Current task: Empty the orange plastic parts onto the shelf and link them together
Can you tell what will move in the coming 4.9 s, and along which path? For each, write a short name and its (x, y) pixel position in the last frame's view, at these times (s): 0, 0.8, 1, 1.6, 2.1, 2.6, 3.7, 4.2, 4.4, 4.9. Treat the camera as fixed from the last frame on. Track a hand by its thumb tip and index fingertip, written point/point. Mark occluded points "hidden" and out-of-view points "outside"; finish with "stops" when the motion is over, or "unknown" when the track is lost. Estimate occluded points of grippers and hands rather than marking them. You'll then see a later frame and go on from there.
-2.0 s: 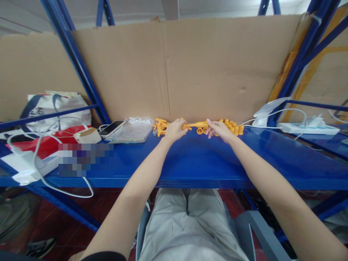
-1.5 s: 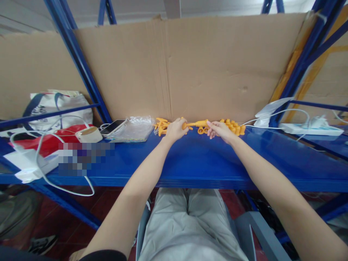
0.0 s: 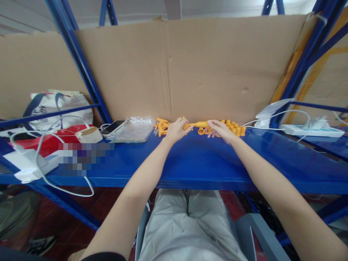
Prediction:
orange corkscrew handle: (186, 125) (187, 125) (188, 125) (196, 120) (197, 122) (198, 125) (198, 125) (198, 125) hidden hidden
orange plastic sleeve: (203, 124) (204, 124) (205, 123) (206, 122) (200, 127) (195, 131) stops
orange plastic sleeve: hidden hidden hidden hidden hidden hidden (217, 136) (210, 135) (207, 130) (205, 125)
left hand: (191, 127)/(187, 123) (191, 127)/(188, 124) (190, 125)/(189, 118) (178, 136)/(183, 133) (179, 132)/(182, 130) (180, 130)/(181, 125) (183, 133)/(184, 130) (184, 130)/(186, 131) (183, 128)/(186, 129) (181, 129)/(184, 129)
right hand: (204, 121)/(205, 125) (205, 120)/(207, 126) (207, 119)/(208, 123) (200, 125)/(204, 122) (195, 128)/(194, 126) (204, 132)/(203, 129) (214, 132)/(214, 133) (207, 137)/(210, 134) (206, 133)/(206, 130) (203, 129)/(200, 125)

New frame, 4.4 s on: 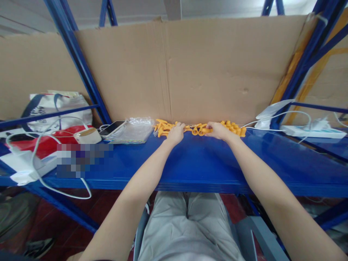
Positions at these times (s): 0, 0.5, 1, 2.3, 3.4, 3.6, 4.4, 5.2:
orange plastic sleeve: (207, 130) (205, 126) (205, 126) (201, 125) stops
left hand: (182, 129)/(185, 130) (180, 130)/(184, 130) (181, 131)/(184, 129) (188, 127)/(188, 129) stops
right hand: (206, 134)/(206, 131) (203, 130)/(199, 126) (205, 129)/(201, 124) (203, 121)/(201, 122) (201, 122)/(204, 127) (204, 116)/(205, 128) (200, 121)/(201, 126) (202, 119)/(200, 126)

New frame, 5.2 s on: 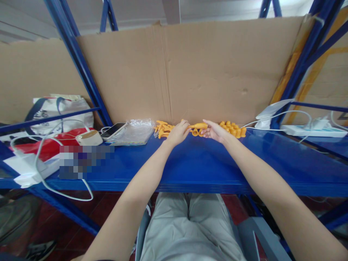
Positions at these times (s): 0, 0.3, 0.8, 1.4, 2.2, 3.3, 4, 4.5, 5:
orange corkscrew handle: (189, 127) (188, 128) (199, 120) (197, 121) (195, 121) hidden (192, 127) stops
orange plastic sleeve: (202, 125) (204, 125) (210, 122) (209, 122) (205, 122) hidden (190, 133) stops
orange plastic sleeve: hidden hidden hidden hidden hidden hidden hidden (226, 137) (218, 136)
left hand: (190, 128)/(190, 130) (190, 127)/(191, 119) (184, 137)/(183, 138) (184, 137)/(183, 136) (182, 134)/(180, 135) (186, 132)/(185, 134) (186, 126)/(187, 127) (191, 137)/(189, 138) (191, 137)/(188, 140)
right hand: (202, 120)/(200, 127) (205, 119)/(202, 124) (211, 120)/(209, 121) (210, 119)/(208, 121) (199, 124)/(203, 122) (192, 131)/(191, 127) (226, 126)/(227, 127) (224, 130)/(225, 129) unknown

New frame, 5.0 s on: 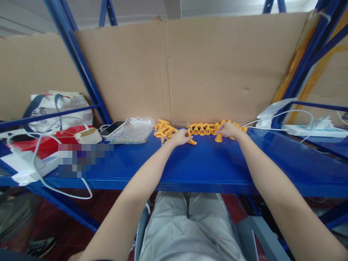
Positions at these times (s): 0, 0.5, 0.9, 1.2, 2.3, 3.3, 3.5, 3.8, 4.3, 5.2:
orange corkscrew handle: (188, 133) (188, 126) (186, 130) (186, 130) (188, 127) stops
orange plastic sleeve: (219, 135) (212, 134) (209, 130) (207, 129) (202, 125) stops
left hand: (191, 136)/(188, 138) (187, 129)/(187, 129) (185, 131)/(184, 132) (185, 131)/(184, 132) (186, 128)/(188, 129) (188, 129)/(189, 129) (189, 129)/(189, 129) (189, 129)/(188, 129) (189, 128)/(189, 129) (189, 127)/(189, 127)

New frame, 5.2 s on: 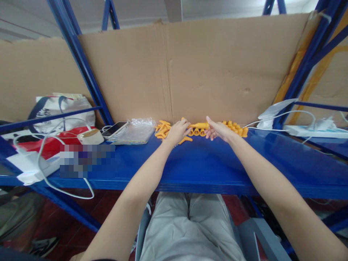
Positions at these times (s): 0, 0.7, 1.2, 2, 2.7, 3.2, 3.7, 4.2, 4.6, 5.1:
orange corkscrew handle: (189, 125) (189, 125) (188, 124) (190, 125) (195, 122) (187, 127) stops
orange plastic sleeve: (203, 125) (203, 125) (201, 123) (203, 124) (206, 124) (198, 126) (191, 129) (185, 131) stops
left hand: (190, 128)/(190, 127) (191, 127)/(190, 126) (189, 126)/(189, 125) (191, 127)/(192, 124) (189, 139)/(188, 140) (185, 139)/(185, 139) (185, 139)/(186, 138) (186, 140)/(187, 139) (186, 140)/(191, 138) (189, 143)/(196, 141)
right hand: (204, 116)/(204, 130) (201, 119)/(205, 128) (201, 123)/(204, 124) (203, 118)/(204, 125) (198, 125)/(204, 123) (186, 129)/(188, 125) (187, 135)/(184, 129) (216, 130)/(212, 125) (220, 130)/(218, 127) (218, 134)/(218, 131)

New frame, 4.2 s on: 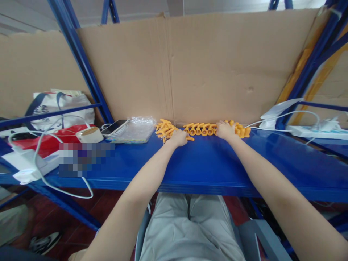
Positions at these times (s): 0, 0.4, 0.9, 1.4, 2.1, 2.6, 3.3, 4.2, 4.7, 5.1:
orange corkscrew handle: (188, 138) (188, 141) (192, 142) (192, 138) (190, 137) (190, 138) (189, 134) (187, 131) stops
orange plastic sleeve: hidden hidden (222, 136) (223, 136) (217, 137) (213, 137) (206, 133) (205, 127) stops
left hand: (187, 139)/(188, 138) (187, 139)/(192, 137) (191, 142)/(197, 140) (191, 142)/(192, 140) (190, 140)/(189, 138) (188, 140)/(188, 138) (190, 137)/(190, 134) (189, 131)/(189, 128) (190, 129)/(189, 126) (191, 129)/(188, 126)
right hand: (217, 130)/(214, 125) (222, 129)/(220, 126) (220, 134)/(220, 131) (222, 136)/(224, 128) (219, 141)/(216, 136) (216, 139)/(212, 135) (209, 136)/(205, 131) (205, 122)/(206, 128) (204, 123)/(208, 128) (204, 122)/(206, 126)

